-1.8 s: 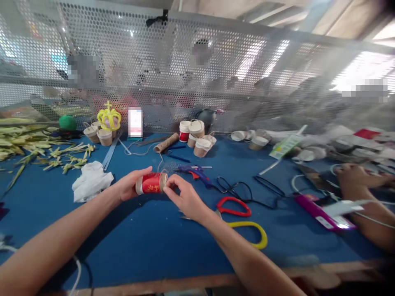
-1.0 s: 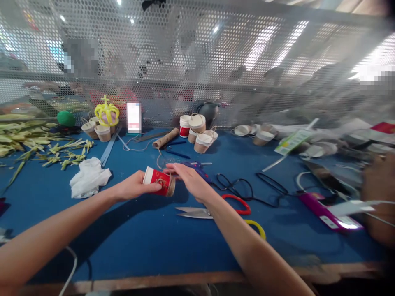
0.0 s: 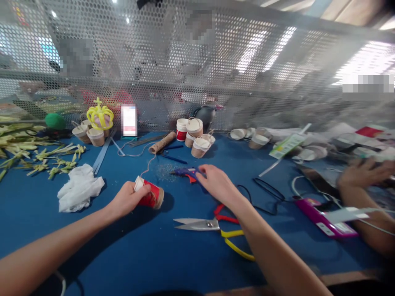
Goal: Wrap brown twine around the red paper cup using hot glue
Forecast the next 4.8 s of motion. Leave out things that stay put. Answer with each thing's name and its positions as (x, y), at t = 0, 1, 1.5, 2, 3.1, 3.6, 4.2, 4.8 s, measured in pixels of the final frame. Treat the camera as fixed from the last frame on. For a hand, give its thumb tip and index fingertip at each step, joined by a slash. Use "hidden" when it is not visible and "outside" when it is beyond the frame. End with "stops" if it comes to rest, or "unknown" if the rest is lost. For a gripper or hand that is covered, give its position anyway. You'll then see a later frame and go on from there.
red paper cup: (149, 195) (148, 183) stops
blue hot glue gun: (190, 173) (184, 178) (181, 183) (180, 185) (178, 190) (179, 191) (181, 186) (181, 186)
left hand: (151, 187)/(143, 199) (148, 180)/(139, 191) (148, 179)/(139, 191) (147, 178)/(139, 191) (147, 175)/(144, 187) (147, 176)/(144, 189) (148, 181)/(138, 193) (148, 180)/(137, 193)
right hand: (196, 174)/(194, 173) (178, 185)/(180, 189) (176, 191)/(187, 201) (177, 194)/(179, 198) (178, 196)/(180, 199) (178, 196)/(180, 200) (179, 192)/(182, 195) (178, 192)/(182, 196)

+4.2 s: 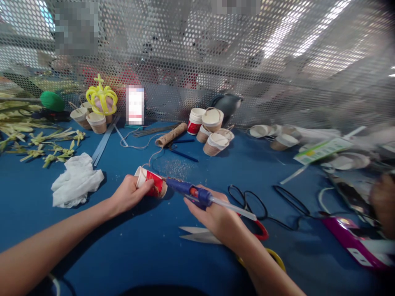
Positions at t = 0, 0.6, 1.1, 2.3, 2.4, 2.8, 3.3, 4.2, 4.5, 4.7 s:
red paper cup: (152, 183) (152, 183) (152, 183) (151, 181) (151, 182) (152, 184) (150, 180) (159, 200) stops
blue hot glue gun: (193, 193) (193, 194) (194, 196) (191, 200) (193, 198) (194, 192) (209, 170) (206, 181) stops
brown twine strand: (152, 157) (152, 156) (151, 157) (151, 156) (151, 157) (152, 157) (152, 156) (160, 166) (172, 181) (179, 179)
left hand: (153, 181)/(141, 194) (153, 180)/(140, 193) (154, 181)/(148, 195) (152, 177)/(145, 190) (152, 177)/(143, 191) (153, 183)/(140, 195) (149, 173)/(143, 187) (160, 205)/(153, 215) (160, 188)/(151, 202) (162, 191)/(158, 200)
right hand: (188, 197)/(192, 202) (188, 198)/(192, 203) (189, 200)/(193, 206) (189, 206)/(188, 209) (191, 203)/(187, 207) (187, 196)/(192, 204) (201, 178)/(203, 180) (156, 181)/(149, 183) (177, 170)/(175, 174) (185, 167)/(182, 171)

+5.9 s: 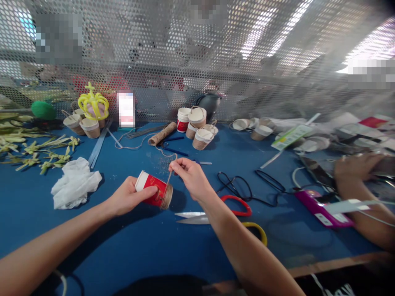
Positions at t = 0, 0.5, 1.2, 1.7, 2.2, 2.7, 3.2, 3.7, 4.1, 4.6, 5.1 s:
red paper cup: (154, 191) (154, 190) (147, 177) (147, 178) (146, 177) (147, 177) (148, 178) (147, 177) (148, 179) stops
brown twine strand: (170, 172) (168, 171) (157, 158) stops
left hand: (158, 189)/(154, 199) (157, 191)/(148, 202) (151, 175)/(153, 182) (152, 179)/(155, 185) (150, 172)/(154, 178) (151, 174)/(155, 180) (152, 174)/(155, 181) (151, 173)/(155, 178) (152, 182)/(151, 191) (152, 186)/(154, 191) (153, 186)/(154, 192)
right hand: (170, 163)/(170, 169) (166, 167)/(167, 174) (166, 168)/(168, 175) (160, 179)/(165, 177) (159, 178)/(164, 176) (160, 180)/(164, 178) (160, 179)/(164, 177) (160, 182)/(162, 176) (161, 179)/(165, 172) (163, 178)/(166, 173) (167, 172)/(167, 170)

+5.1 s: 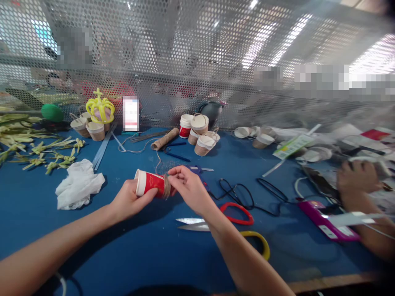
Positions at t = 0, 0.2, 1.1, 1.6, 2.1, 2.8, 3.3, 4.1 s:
red paper cup: (152, 184) (152, 185) (150, 194) (156, 198) (153, 193) (151, 186) stops
blue hot glue gun: (197, 172) (197, 172) (197, 172) (197, 172) (197, 172) (192, 168) (187, 188) (185, 201)
brown twine strand: (159, 164) (159, 164) (158, 170) (155, 168) (153, 162) (151, 164) stops
left hand: (156, 190)/(156, 196) (155, 186)/(152, 196) (155, 179)/(157, 187) (161, 192)/(154, 201) (156, 183)/(149, 196) (152, 178)/(151, 189) (151, 177)/(149, 189) (152, 178)/(153, 187)
right hand: (170, 177)/(169, 175) (183, 172)/(179, 173) (170, 178)/(161, 181) (168, 182)/(155, 178) (189, 171)/(181, 171) (196, 177)/(195, 170) (179, 195)/(182, 199) (183, 203)/(183, 209)

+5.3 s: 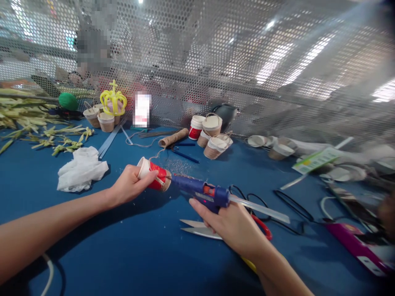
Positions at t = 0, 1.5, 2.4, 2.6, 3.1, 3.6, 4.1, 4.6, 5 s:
blue hot glue gun: (202, 193) (202, 193) (199, 193) (198, 194) (196, 196) (196, 197) (195, 198) (193, 200) (195, 197)
left hand: (158, 173)/(160, 185) (157, 177)/(145, 192) (159, 174)/(153, 191) (158, 174)/(156, 188) (158, 172)/(155, 185) (158, 172)/(159, 183) stops
right hand: (193, 196)/(192, 205) (191, 198)/(195, 209) (191, 197)/(189, 204) (192, 196)/(189, 203) (190, 200)/(189, 204) (190, 201)/(188, 207) (189, 203)/(189, 207) (187, 204)/(189, 209) (191, 201)/(187, 205)

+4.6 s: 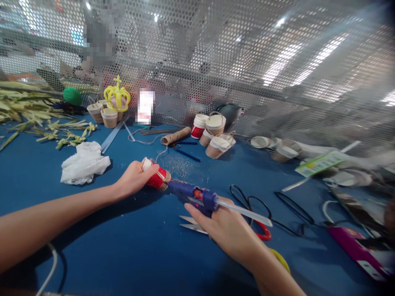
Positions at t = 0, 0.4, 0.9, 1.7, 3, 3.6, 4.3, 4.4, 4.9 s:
red paper cup: (157, 175) (157, 175) (156, 176) hidden (162, 192) (161, 195) (160, 200) stops
blue hot glue gun: (194, 197) (197, 193) (197, 192) (199, 189) (197, 173) hidden hidden hidden (208, 176)
brown twine strand: (160, 153) (161, 153) (160, 153) hidden (165, 161) (179, 178) (180, 180) (178, 180) (176, 179)
right hand: (188, 200)/(190, 206) (191, 197)/(187, 202) (194, 200)/(187, 202) (193, 198)/(191, 200) (194, 171)/(201, 182) (176, 175)/(176, 174) (176, 175)/(175, 176) (175, 176)/(174, 178) (171, 181)/(170, 183)

